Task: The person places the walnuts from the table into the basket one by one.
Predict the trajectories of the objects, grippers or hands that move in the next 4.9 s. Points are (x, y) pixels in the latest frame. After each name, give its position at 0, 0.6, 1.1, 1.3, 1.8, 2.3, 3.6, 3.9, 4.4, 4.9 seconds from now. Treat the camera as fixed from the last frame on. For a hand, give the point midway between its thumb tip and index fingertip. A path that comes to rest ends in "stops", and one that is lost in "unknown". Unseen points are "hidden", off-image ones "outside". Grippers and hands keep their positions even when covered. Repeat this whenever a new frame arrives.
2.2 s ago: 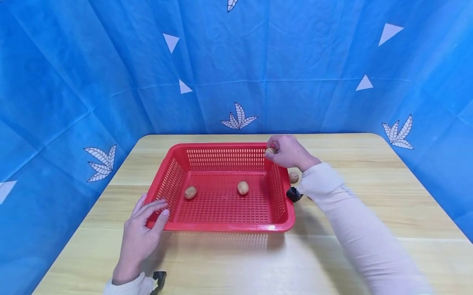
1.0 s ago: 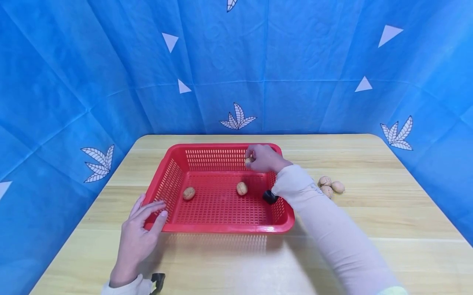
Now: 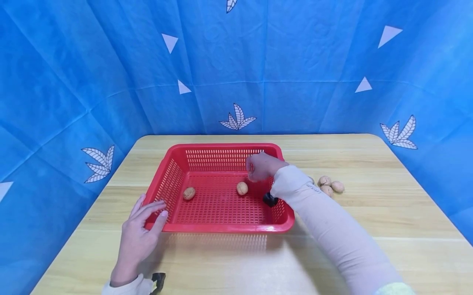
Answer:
walnut: (252, 178) (261, 186) stops
walnut: (338, 187) (338, 187) (338, 187) (338, 187) (338, 187) (338, 187) (335, 185) (335, 180) (333, 171) (330, 165)
right hand: (246, 177) (248, 165) (274, 155) (286, 155) (310, 162) (331, 172) (331, 186) (331, 181) (328, 171) (325, 165)

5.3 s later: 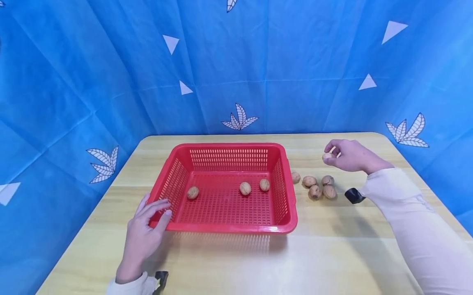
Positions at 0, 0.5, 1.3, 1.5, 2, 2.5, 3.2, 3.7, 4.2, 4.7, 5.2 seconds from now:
walnut: (327, 157) (318, 154) (301, 150) (297, 150) (286, 152) (277, 155) (267, 158) (260, 160) (254, 166) (250, 170) (249, 170)
right hand: (322, 157) (312, 154) (296, 151) (292, 150) (280, 153) (271, 156) (261, 159) (254, 162) (248, 167) (245, 172) (245, 172)

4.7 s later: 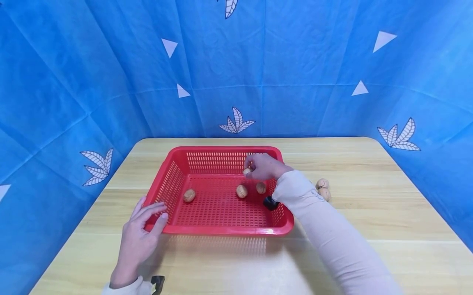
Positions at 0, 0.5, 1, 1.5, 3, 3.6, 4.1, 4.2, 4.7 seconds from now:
walnut: (248, 172) (247, 173) (246, 175) (253, 183) stops
right hand: (242, 175) (242, 175) (242, 174) (242, 172) (280, 155) (299, 160) (310, 165) (312, 167) (317, 176)

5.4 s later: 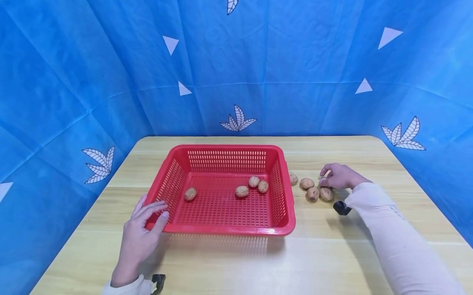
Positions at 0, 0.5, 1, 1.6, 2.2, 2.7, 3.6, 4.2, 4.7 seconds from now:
walnut: (324, 182) (325, 177) (322, 170) (314, 164) (305, 160) (296, 157) (274, 160) (260, 163) (253, 170)
right hand: (318, 180) (318, 174) (316, 167) (308, 160) (299, 156) (290, 153) (268, 157) (254, 161) (246, 169)

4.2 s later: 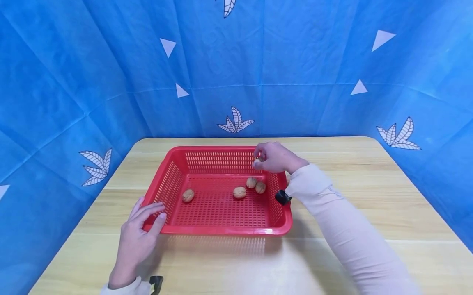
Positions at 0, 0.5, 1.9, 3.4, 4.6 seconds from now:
walnut: (257, 164) (250, 171) (249, 199) (247, 207) (247, 207)
right hand: (251, 162) (244, 170) (244, 191) (250, 172) (289, 167)

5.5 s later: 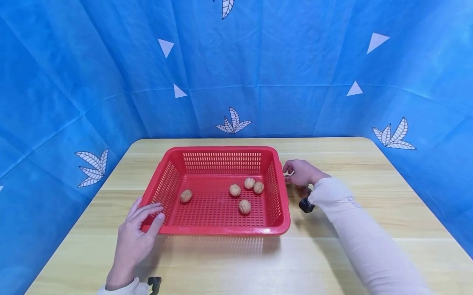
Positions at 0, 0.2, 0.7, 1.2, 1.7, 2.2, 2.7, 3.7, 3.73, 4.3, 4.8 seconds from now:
walnut: (287, 179) (287, 179) (287, 177) (287, 176) (288, 169) (287, 160) (283, 154) (261, 157) (260, 158) (250, 164) (244, 169)
right hand: (281, 179) (281, 180) (279, 181) (282, 177) (283, 168) (283, 157) (279, 152) (256, 158) (255, 158) (245, 164) (239, 169)

